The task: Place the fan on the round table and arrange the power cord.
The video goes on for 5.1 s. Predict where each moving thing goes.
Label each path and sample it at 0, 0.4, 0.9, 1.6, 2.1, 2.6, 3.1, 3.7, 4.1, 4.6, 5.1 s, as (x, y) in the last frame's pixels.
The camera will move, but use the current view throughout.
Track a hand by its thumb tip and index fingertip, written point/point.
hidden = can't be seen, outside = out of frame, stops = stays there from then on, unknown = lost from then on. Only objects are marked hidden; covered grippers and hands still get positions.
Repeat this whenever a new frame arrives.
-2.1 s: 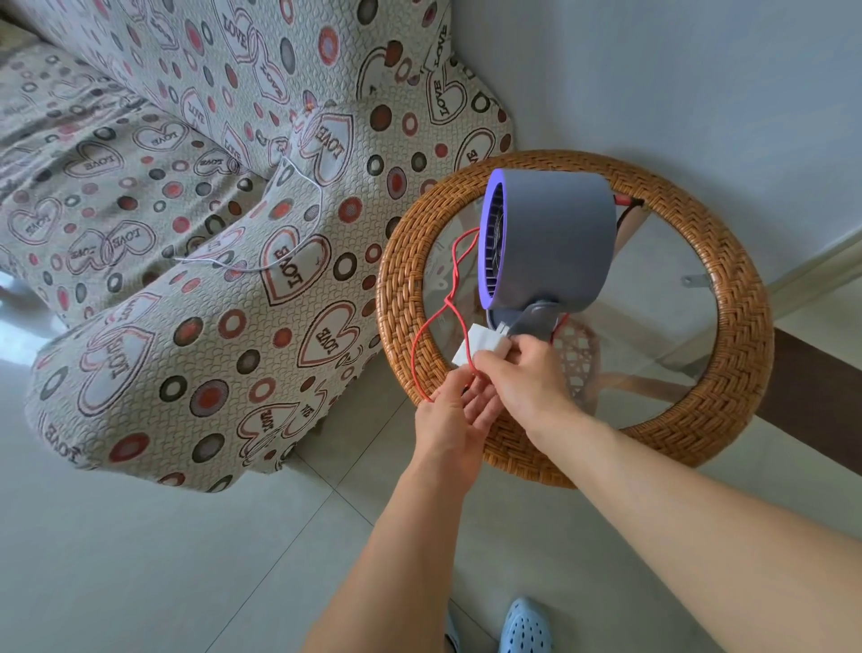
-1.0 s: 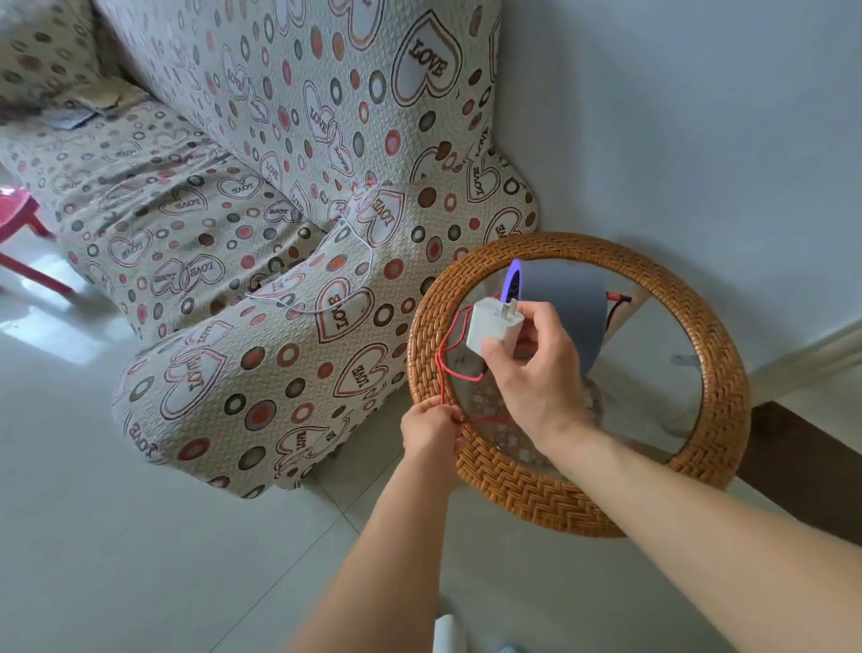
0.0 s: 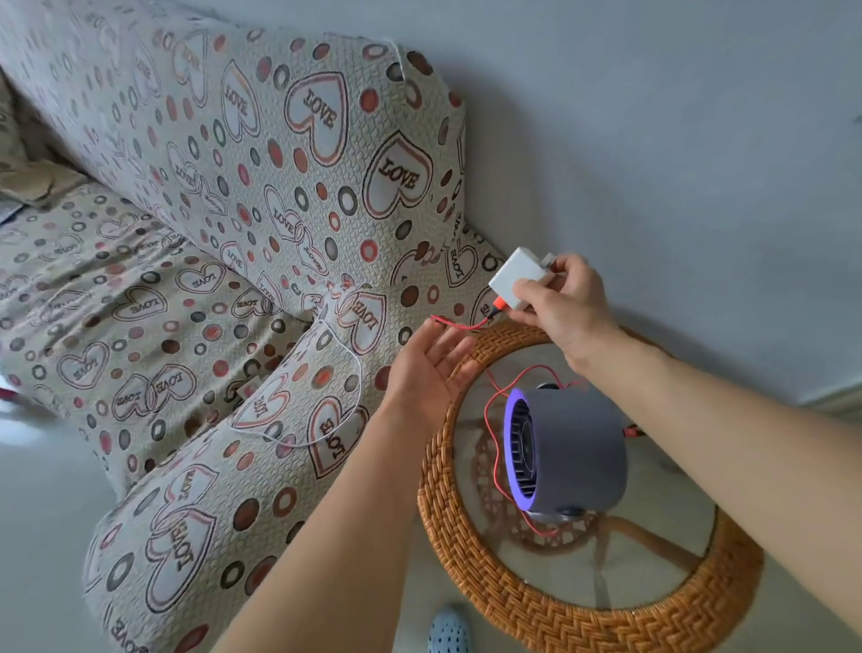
white power adapter: (519, 276) (539, 233) (631, 208) (736, 184) (763, 309) (789, 429) (797, 368) (799, 359) (780, 375) (792, 444) (825, 414)
red power cord: (496, 385) (520, 361) (581, 340) (702, 351) (752, 375) (734, 418) (743, 400) (724, 398) (732, 405) (762, 423) (787, 405)
left hand: (435, 323)/(452, 324) (473, 279)/(485, 274) (561, 276)/(556, 237) (727, 241)/(730, 279) (762, 230)/(789, 256) (741, 476)/(759, 488) (736, 438)/(706, 439) (695, 446)/(667, 450) (711, 424)/(715, 439) (738, 458)/(773, 440) (766, 424)/(798, 426)
right hand: (515, 285)/(537, 267) (535, 239)/(558, 226) (629, 213)/(644, 189) (744, 178)/(733, 189) (787, 248)/(790, 287) (831, 368)/(811, 387) (830, 324)/(818, 342) (808, 318)/(843, 331) (795, 339)/(792, 357) (798, 406)/(807, 420) (843, 388)/(855, 407)

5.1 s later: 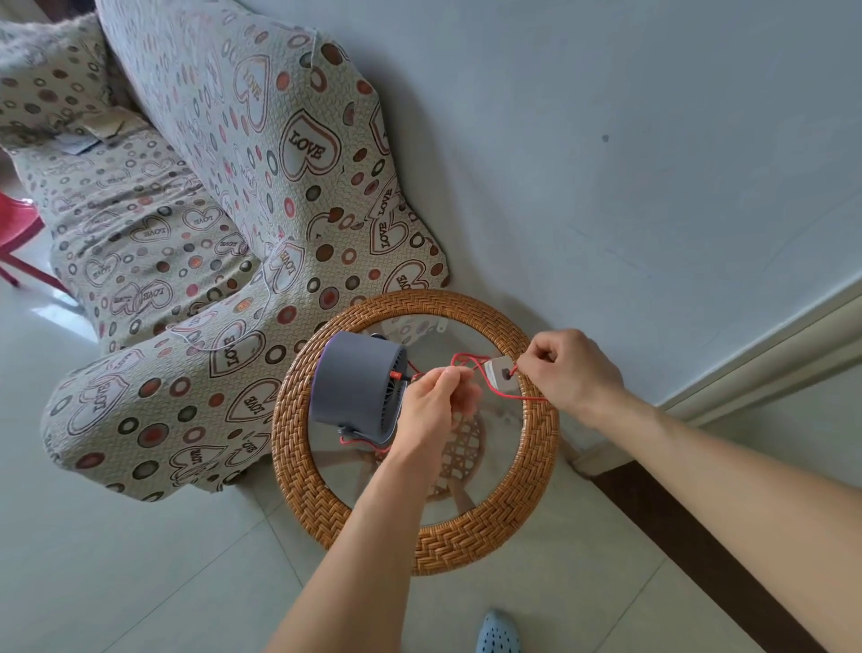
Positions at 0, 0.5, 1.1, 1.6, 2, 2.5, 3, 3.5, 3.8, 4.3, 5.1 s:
white power adapter: (500, 374) (477, 362) (448, 345) (427, 264) (328, 306) (182, 366) (3, 441) outside outside outside (74, 644)
red power cord: (471, 361) (466, 362) (468, 426) (450, 337) (399, 256) (219, 279) (99, 464) (204, 459) (196, 577) (168, 478) (184, 602)
left hand: (452, 373)/(477, 379) (476, 403)/(496, 382) (428, 298)/(451, 301) (429, 220)/(444, 211) (351, 198)/(356, 211) (124, 219)/(151, 251) (5, 296)/(34, 342) (17, 414)/(44, 450) (147, 526)/(207, 536) (127, 532)/(135, 592) (11, 509)/(18, 549)
right hand: (517, 356)/(526, 374) (478, 382)/(470, 396) (515, 391)/(515, 396) (441, 255)/(447, 245) (415, 199)/(413, 229) (182, 190)/(170, 208) (79, 307)/(83, 346) (254, 463)/(224, 496) (240, 459)/(197, 470) (176, 549)/(168, 599) (352, 567)/(356, 632)

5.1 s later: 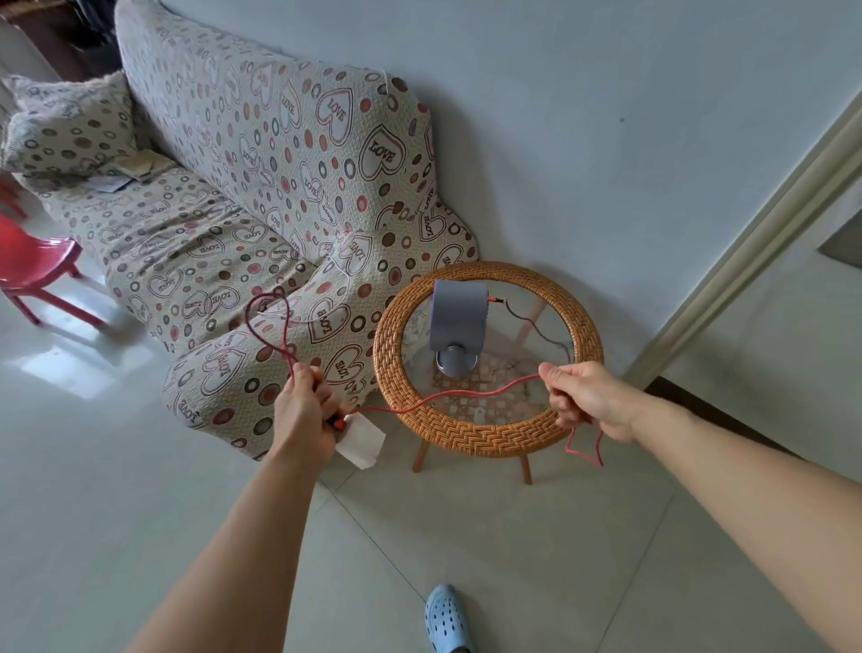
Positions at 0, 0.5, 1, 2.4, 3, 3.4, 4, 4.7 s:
white power adapter: (360, 442) (432, 480) (438, 462) hidden (456, 385) hidden hidden (472, 374)
red power cord: (438, 396) (466, 369) (456, 357) (430, 331) (455, 326) (421, 354) (427, 353) (450, 365)
left hand: (303, 361)/(324, 376) (447, 385)/(468, 396) (443, 370)/(455, 400) (430, 343)/(451, 354) (448, 351)/(457, 369) (439, 350)/(458, 360) (422, 354)/(443, 362) (437, 365)/(452, 378)
right hand: (537, 364)/(554, 389) (499, 321)/(497, 323) (504, 341)/(488, 336) (436, 338)/(425, 348) (455, 331)/(448, 344) (439, 363)/(440, 371) (473, 343)/(480, 362) (475, 353)/(469, 366)

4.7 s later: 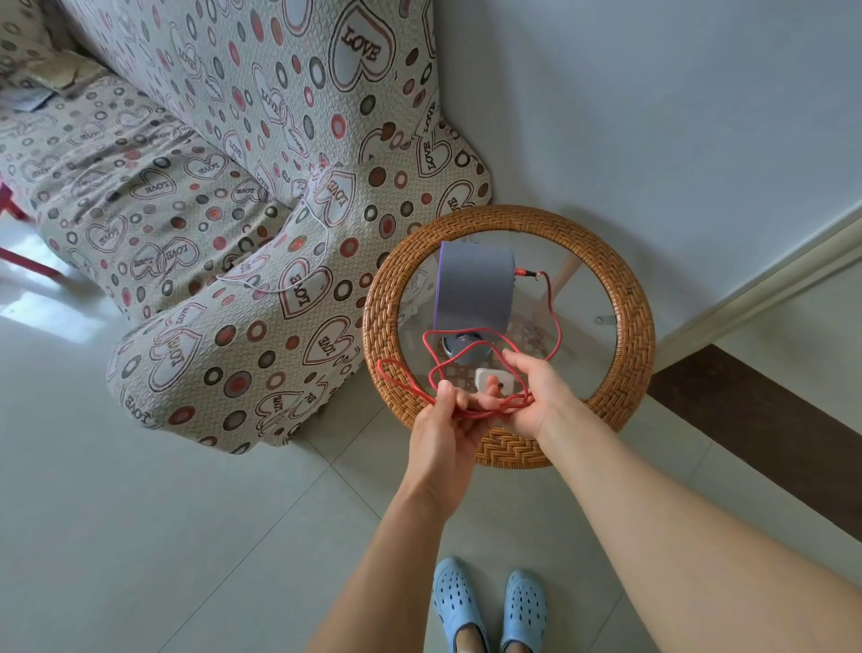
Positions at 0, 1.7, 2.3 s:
white power adapter: (493, 382) (535, 332) (535, 332)
red power cord: (465, 377) (474, 372) (488, 373)
left hand: (447, 381)/(469, 406) (477, 391)/(471, 385) (480, 375)/(480, 376)
right hand: (497, 354)/(490, 372) (523, 360)/(524, 353) (527, 367)/(534, 359)

